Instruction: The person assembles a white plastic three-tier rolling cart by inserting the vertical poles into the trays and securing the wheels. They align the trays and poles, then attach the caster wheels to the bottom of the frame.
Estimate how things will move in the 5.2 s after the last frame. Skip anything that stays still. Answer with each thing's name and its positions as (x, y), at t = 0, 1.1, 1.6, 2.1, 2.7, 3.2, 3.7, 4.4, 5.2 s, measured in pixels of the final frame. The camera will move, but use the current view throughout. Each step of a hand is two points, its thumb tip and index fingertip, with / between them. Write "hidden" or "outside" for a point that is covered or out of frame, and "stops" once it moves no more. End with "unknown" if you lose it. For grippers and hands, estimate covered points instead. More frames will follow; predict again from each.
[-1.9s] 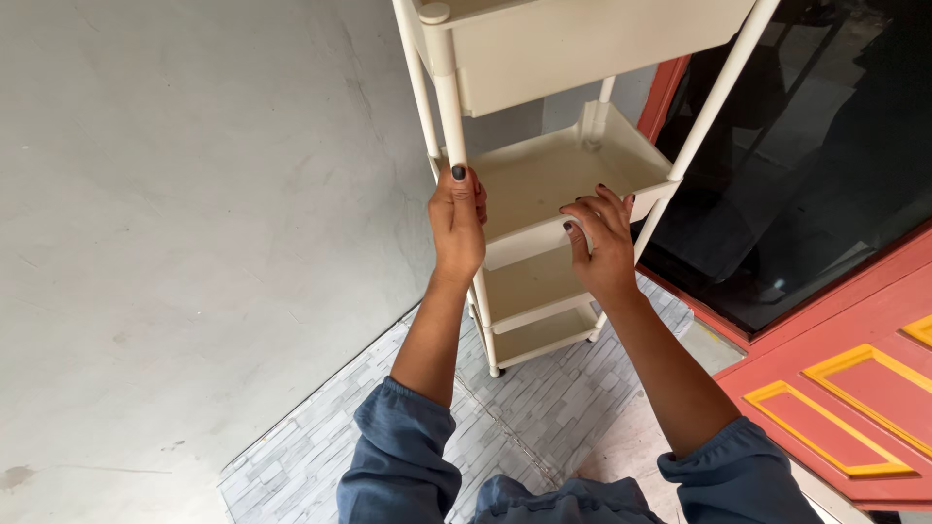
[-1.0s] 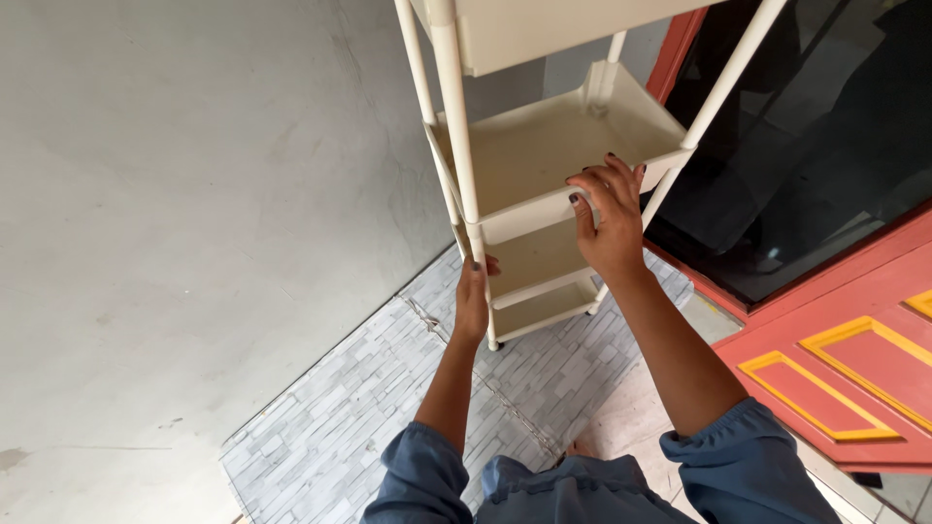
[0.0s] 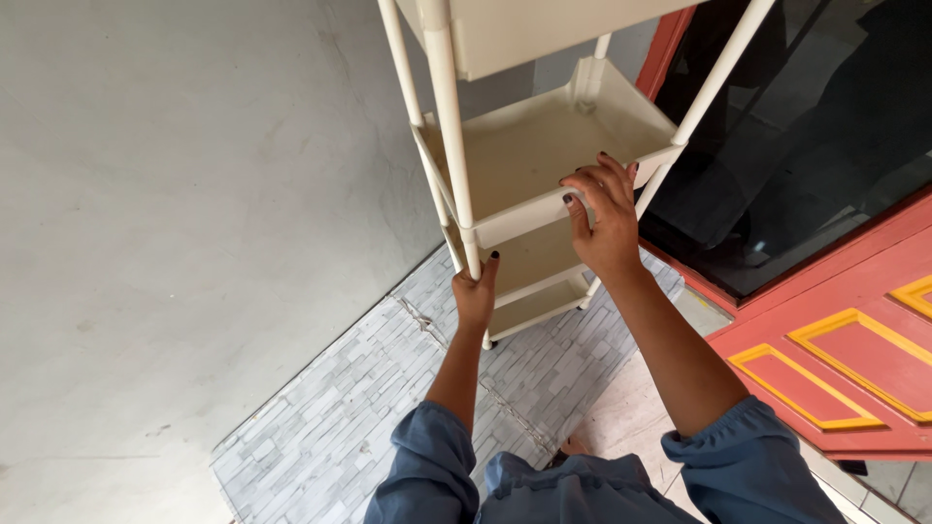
white plastic tiered rolling cart: (542, 183) (535, 186) (538, 200) (537, 197) (542, 192) (546, 216) (545, 224) stops
left hand: (496, 258)/(489, 285) (484, 258)/(481, 276) (479, 264)/(471, 290) (480, 269)/(473, 284) (458, 218)/(432, 192) (456, 178)/(434, 165) (439, 157)/(440, 197) (445, 141)/(439, 180) (441, 156)/(445, 184)
right hand: (568, 196)/(565, 185) (621, 226)/(625, 201) (609, 214)/(612, 234) (612, 219)/(615, 229) (669, 154)/(683, 116) (672, 146)/(685, 139) (665, 141)/(686, 175) (672, 127)/(696, 153) (666, 146)/(668, 171)

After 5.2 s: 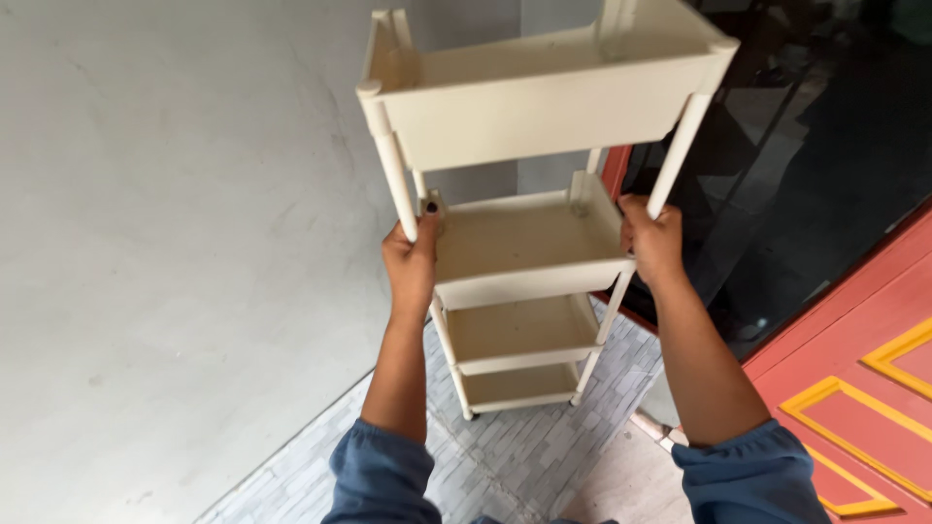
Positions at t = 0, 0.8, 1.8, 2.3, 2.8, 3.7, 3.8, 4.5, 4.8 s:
white plastic tiered rolling cart: (524, 271) (524, 257) (528, 268) (528, 264) (528, 268) (529, 245) (527, 237) (525, 233) (521, 242)
left hand: (432, 211)/(436, 234) (428, 264)/(416, 251) (462, 306)/(459, 326) (462, 303)/(466, 325) (468, 314)/(465, 337) (467, 347)/(458, 340) (468, 350)/(467, 344) (467, 372)/(477, 372) (491, 383)/(483, 399)
right hand: (625, 198)/(628, 219) (638, 237)/(640, 221) (600, 280)/(604, 297) (596, 272)/(598, 291) (598, 286)/(608, 303) (607, 323)/(614, 301) (609, 322)/(618, 300) (599, 349)/(608, 355) (601, 342)/(607, 354)

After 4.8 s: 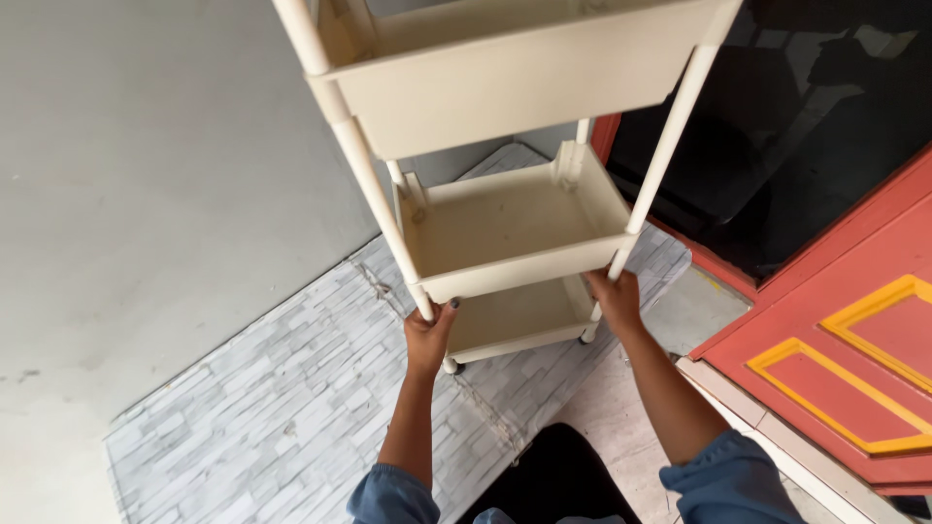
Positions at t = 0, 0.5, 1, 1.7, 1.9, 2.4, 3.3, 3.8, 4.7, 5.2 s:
white plastic tiered rolling cart: (507, 137) (500, 145) (495, 136) (472, 147) (475, 156) (456, 176) (454, 178) (453, 171) (451, 185) (453, 190)
left hand: (453, 303)/(442, 320) (460, 311)/(440, 331) (458, 306)/(410, 290) (450, 278)/(409, 254) (446, 279)/(409, 255) (452, 299)/(416, 282) (501, 285)/(485, 326) (481, 286)/(492, 306) (414, 298)/(419, 279) (416, 302)/(417, 285)
right hand: (587, 269)/(592, 283) (583, 270)/(587, 281) (607, 280)/(603, 262) (544, 340)/(542, 333) (531, 346)/(532, 338) (504, 374)/(507, 365) (461, 361)/(478, 385) (472, 377)/(478, 371) (431, 312)/(481, 320) (429, 296)/(465, 332)

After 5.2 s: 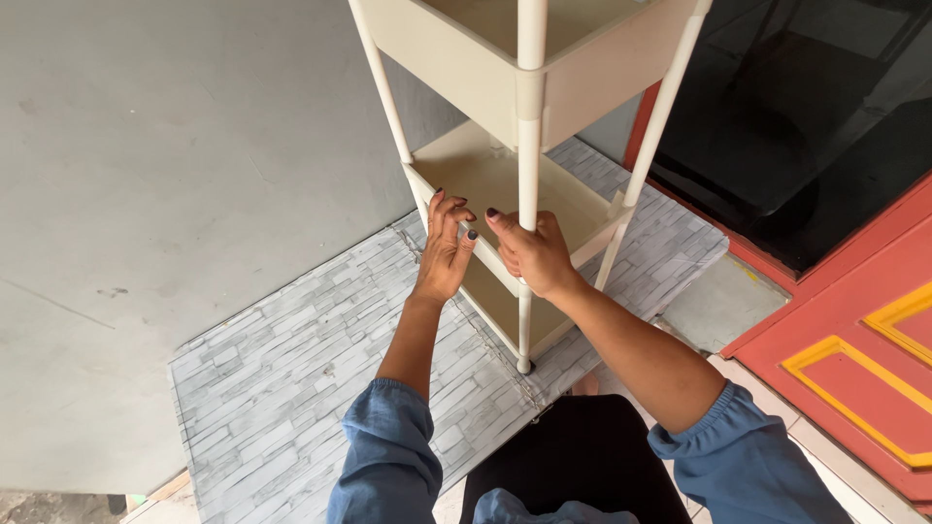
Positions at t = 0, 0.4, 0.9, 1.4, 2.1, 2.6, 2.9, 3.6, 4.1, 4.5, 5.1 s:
white plastic tiered rolling cart: (521, 122) (519, 122) (525, 126) (529, 119) (533, 110) (560, 98) (563, 99) (555, 108) stops
left hand: (473, 229)/(473, 218) (472, 228)/(472, 219) (476, 229)/(475, 219) (477, 229)/(479, 214) (546, 301)/(509, 255) (504, 257)/(484, 219) (497, 251)/(472, 217) (568, 249)/(549, 226) stops
right hand: (492, 213)/(520, 250) (487, 238)/(526, 252) (494, 225)/(522, 253) (496, 241)/(511, 264) (647, 165)/(640, 139) (637, 186)/(635, 163) (631, 199)/(629, 182) (600, 182)/(635, 204) (596, 179)/(622, 208) (602, 170)/(635, 198) (596, 173)/(628, 205)

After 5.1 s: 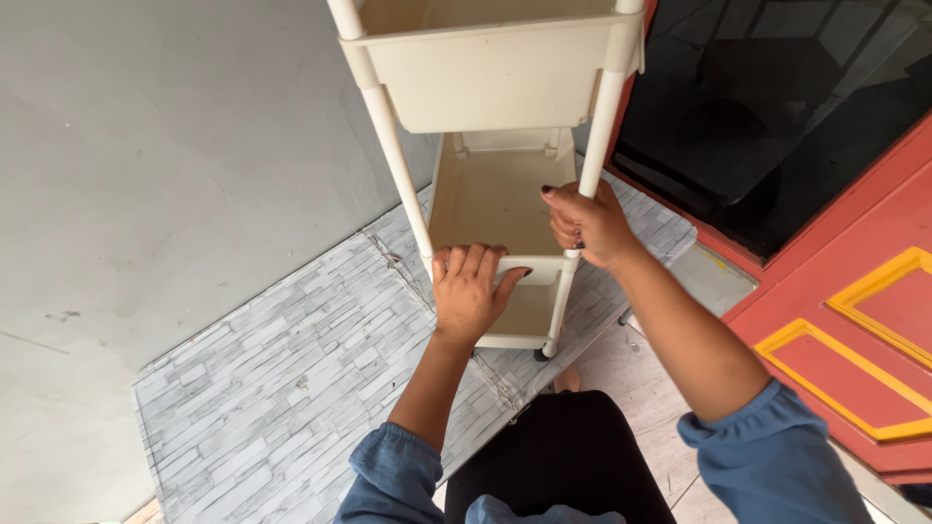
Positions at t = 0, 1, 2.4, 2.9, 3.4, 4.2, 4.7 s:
white plastic tiered rolling cart: (501, 125) (492, 123) (381, 160) (379, 167) (384, 165) stops
left hand: (524, 269)/(501, 250) (507, 274)/(492, 242) (387, 367)/(380, 361) (390, 343)/(391, 375) (397, 346)/(394, 372) stops
right hand: (549, 190)/(584, 222) (546, 202)/(560, 231) (476, 270)/(481, 253) (502, 327)/(506, 306) (471, 317)/(485, 331) (471, 321)/(491, 340) (473, 324)/(492, 342)

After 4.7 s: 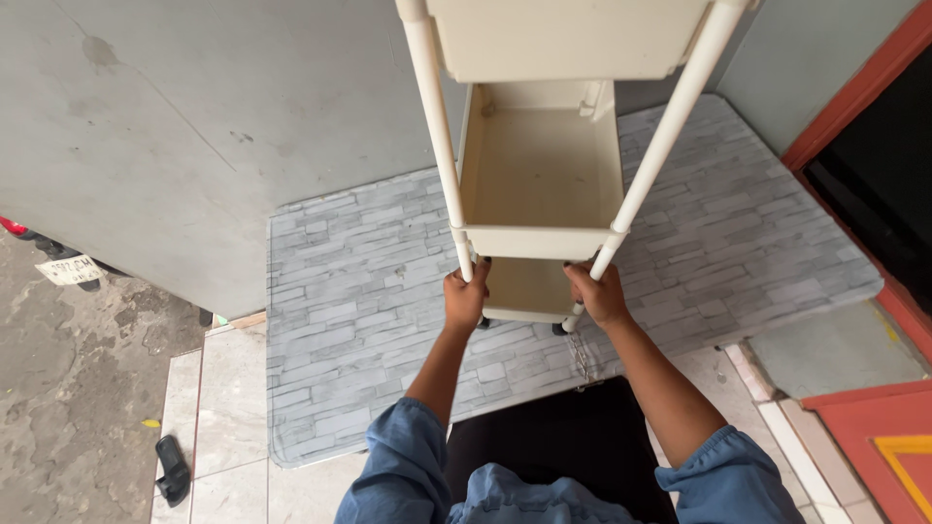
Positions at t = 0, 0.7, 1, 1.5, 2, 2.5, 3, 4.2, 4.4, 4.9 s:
left hand: (487, 261)/(485, 285) (489, 275)/(476, 296) (487, 272)/(480, 295) (489, 272)/(480, 295) (491, 275)/(482, 292) (518, 334)/(524, 312) (536, 311)/(543, 299) stops
right hand: (569, 267)/(580, 290) (567, 277)/(584, 298) (566, 272)/(577, 298) (567, 279)/(576, 304) (568, 277)/(576, 300) (594, 331)/(595, 315) (572, 327)/(576, 306) (572, 326)/(573, 317) stops

